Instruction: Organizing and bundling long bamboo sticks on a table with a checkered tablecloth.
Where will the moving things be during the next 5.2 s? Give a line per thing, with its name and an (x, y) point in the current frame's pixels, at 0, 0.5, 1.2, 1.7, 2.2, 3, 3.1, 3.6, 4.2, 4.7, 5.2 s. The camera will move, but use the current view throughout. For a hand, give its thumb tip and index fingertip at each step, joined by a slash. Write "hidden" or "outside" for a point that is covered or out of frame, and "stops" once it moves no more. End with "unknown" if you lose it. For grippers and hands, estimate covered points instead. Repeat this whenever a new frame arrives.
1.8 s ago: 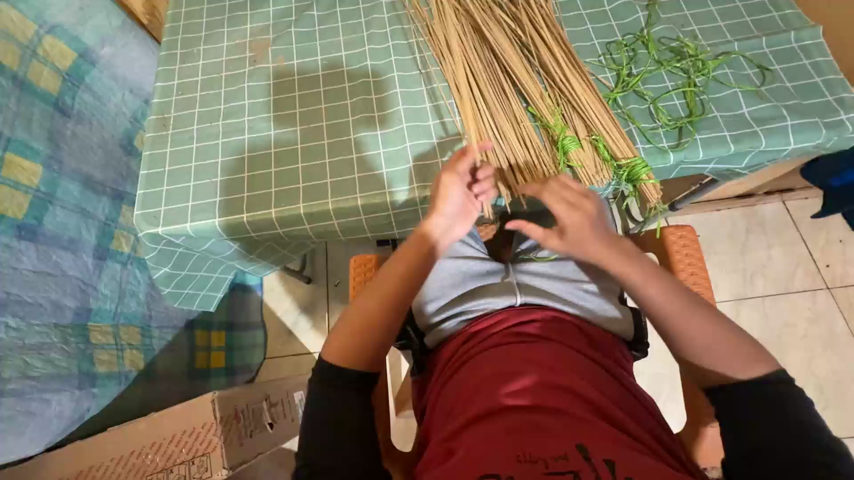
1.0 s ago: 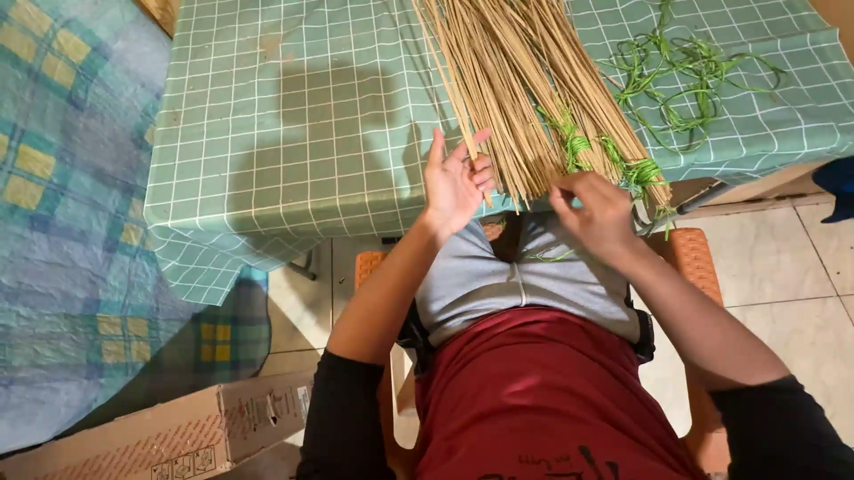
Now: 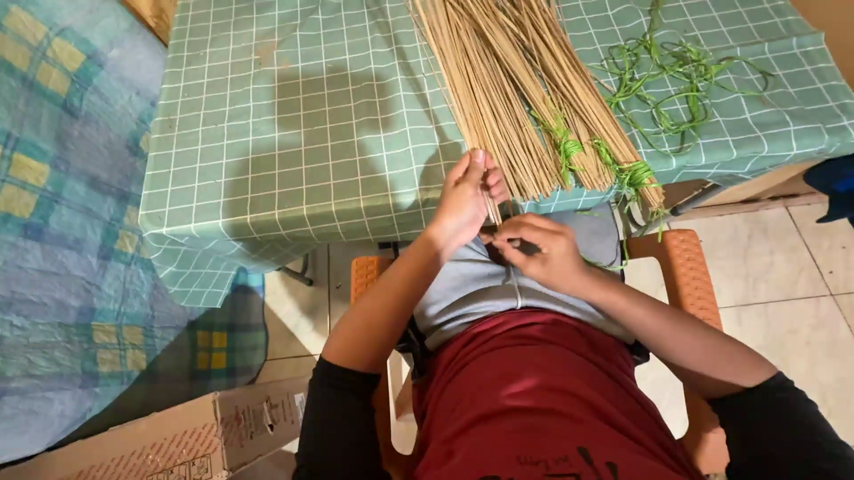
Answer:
bunch of long thin bamboo sticks: (460, 113) (452, 108) (451, 109) (467, 120) (459, 123) (482, 127) (481, 119) (465, 114) (463, 120) (475, 125) (472, 119)
left hand: (477, 149)/(490, 164) (462, 149)/(483, 157) (467, 152)/(481, 159) (482, 160)/(502, 166) (490, 171)/(497, 164) (501, 181)/(503, 169) (506, 182)/(503, 175) (481, 152)/(501, 158) (475, 150)/(484, 163) (468, 156)/(495, 187) (466, 153)/(493, 182)
right hand: (496, 239)/(497, 239) (524, 217)/(528, 198) (546, 196)/(547, 191) (517, 248)/(519, 245) (506, 243)/(504, 244) (508, 219)/(514, 209) (504, 192)/(512, 178) (516, 209)/(513, 181) (499, 261)/(508, 234) (504, 267)/(517, 214) (510, 244)/(520, 216)

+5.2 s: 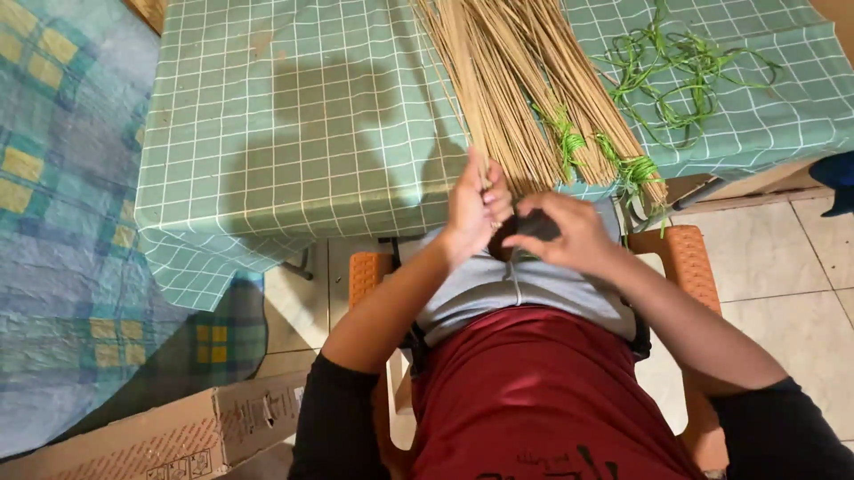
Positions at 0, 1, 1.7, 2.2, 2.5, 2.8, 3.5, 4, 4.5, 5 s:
bunch of long thin bamboo sticks: (472, 113) (468, 115) (455, 102) (440, 105) (416, 106) (460, 108) (478, 123) (466, 116) (464, 116) (452, 116)
left hand: (466, 148)/(493, 178) (487, 145)/(505, 168) (454, 139)/(478, 167) (452, 141)/(473, 163) (471, 142)/(491, 148) (446, 146)/(497, 161) (467, 153)/(500, 190) (448, 143)/(478, 174) (474, 145)/(507, 163) (440, 142)/(472, 172)
right hand: (510, 241)/(520, 212) (512, 233)/(496, 234) (551, 199)/(528, 171) (555, 189)/(550, 186) (532, 230)/(528, 227) (517, 234)/(528, 236) (509, 241)/(517, 230) (560, 181)/(553, 182) (525, 234)/(525, 233) (545, 209)/(548, 199)

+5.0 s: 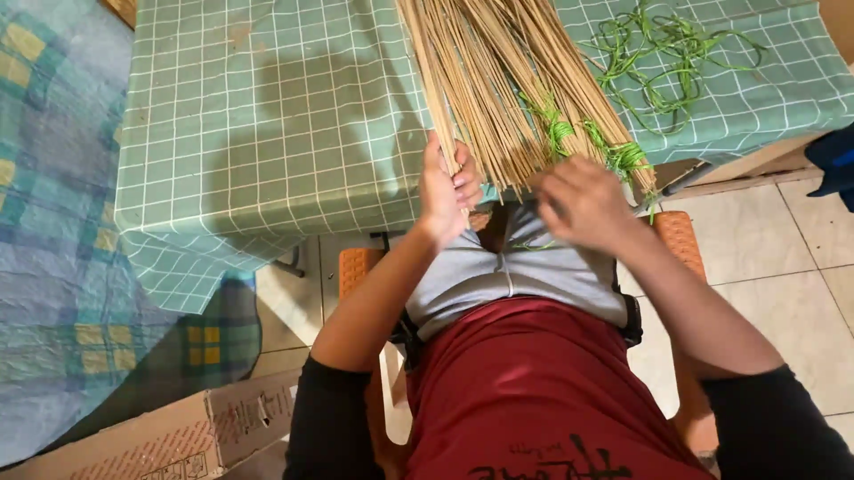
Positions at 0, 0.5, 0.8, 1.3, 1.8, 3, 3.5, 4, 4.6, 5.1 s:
bunch of long thin bamboo sticks: (438, 107) (425, 108) (428, 108) (445, 107) (443, 108) (453, 110) (462, 116) (438, 106) (467, 108) (446, 108)
left hand: (426, 134)/(460, 163) (414, 129)/(452, 154) (416, 132)/(457, 155) (460, 136)/(482, 156) (431, 133)/(463, 163) (469, 138)/(489, 163) (442, 141)/(481, 175) (419, 130)/(457, 162) (499, 144)/(504, 161) (488, 145)/(492, 177)
right hand: (535, 199)/(537, 189) (527, 187)/(515, 165) (538, 177)/(531, 172) (488, 233)/(484, 225) (511, 208)/(506, 182) (489, 243)/(494, 245) (485, 242)/(503, 227) (542, 166)/(543, 163) (509, 229)/(511, 233) (487, 243)/(493, 247)

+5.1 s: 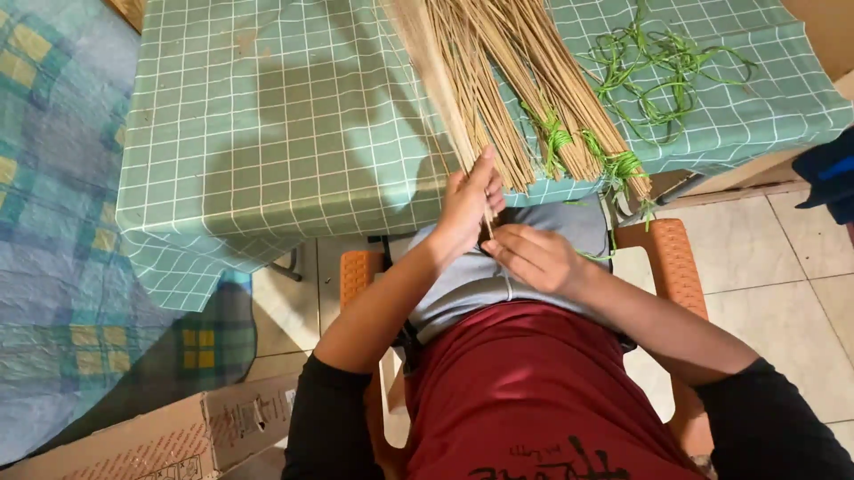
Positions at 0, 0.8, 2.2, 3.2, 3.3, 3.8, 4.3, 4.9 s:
bunch of long thin bamboo sticks: (450, 113) (445, 115) (456, 114) (440, 104) (442, 104) (437, 106) (445, 107) (424, 107)
left hand: (490, 150)/(494, 182) (427, 133)/(470, 160) (483, 147)/(485, 177) (425, 131)/(463, 173) (427, 131)/(463, 172) (432, 136)/(476, 158) (484, 142)/(500, 154) (459, 136)/(472, 165)
right hand: (489, 245)/(494, 250) (497, 224)/(501, 207) (482, 250)/(486, 240) (536, 176)/(528, 169) (535, 177)/(529, 174) (548, 199)/(548, 198) (504, 248)/(503, 228) (489, 247)/(489, 238)

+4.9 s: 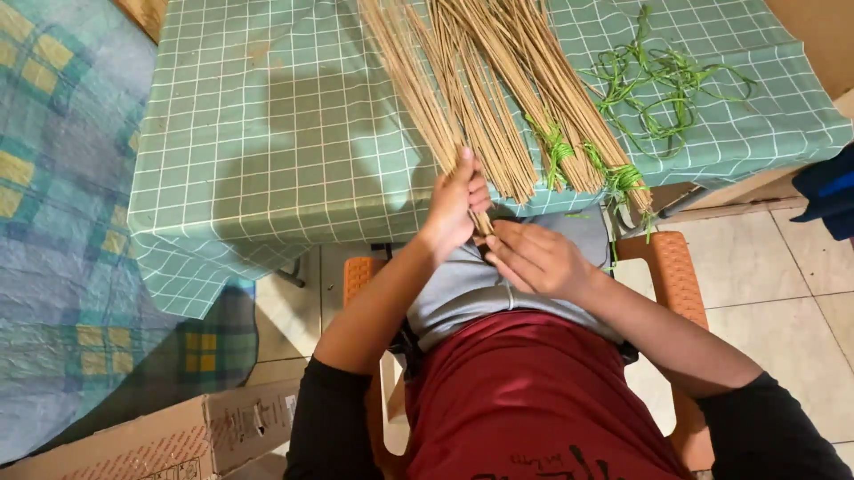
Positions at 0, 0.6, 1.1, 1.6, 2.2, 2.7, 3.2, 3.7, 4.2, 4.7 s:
bunch of long thin bamboo sticks: (430, 117) (453, 123) (455, 124) (440, 124) (438, 125) (422, 126) (415, 125) (446, 125) stops
left hand: (463, 146)/(475, 174) (437, 142)/(473, 182) (440, 146)/(476, 183) (429, 145)/(475, 173) (467, 144)/(480, 179) (441, 143)/(461, 175) (429, 133)/(451, 167) (438, 138)/(474, 160) (471, 142)/(489, 155) (473, 156)/(480, 171)
right hand: (491, 254)/(490, 245) (505, 237)/(506, 215) (523, 198)/(519, 191) (535, 207)/(529, 191) (496, 252)/(482, 240) (485, 250)/(479, 228) (498, 230)/(486, 219) (491, 228)/(494, 227) (526, 221)/(524, 219) (481, 274)/(484, 261)

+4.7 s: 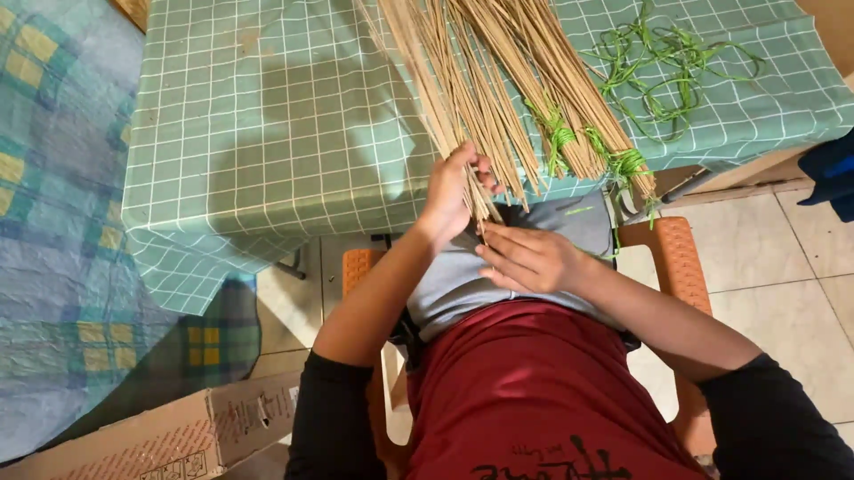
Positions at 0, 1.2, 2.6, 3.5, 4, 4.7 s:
left hand: (471, 143)/(479, 159) (456, 138)/(482, 167) (422, 129)/(461, 167) (483, 144)/(477, 170) (438, 134)/(481, 167) (433, 128)/(470, 160)
right hand: (481, 265)/(484, 252) (490, 234)/(509, 225) (548, 180)/(541, 175) (491, 255)/(483, 246) (500, 242)/(502, 230) (541, 191)/(520, 179)

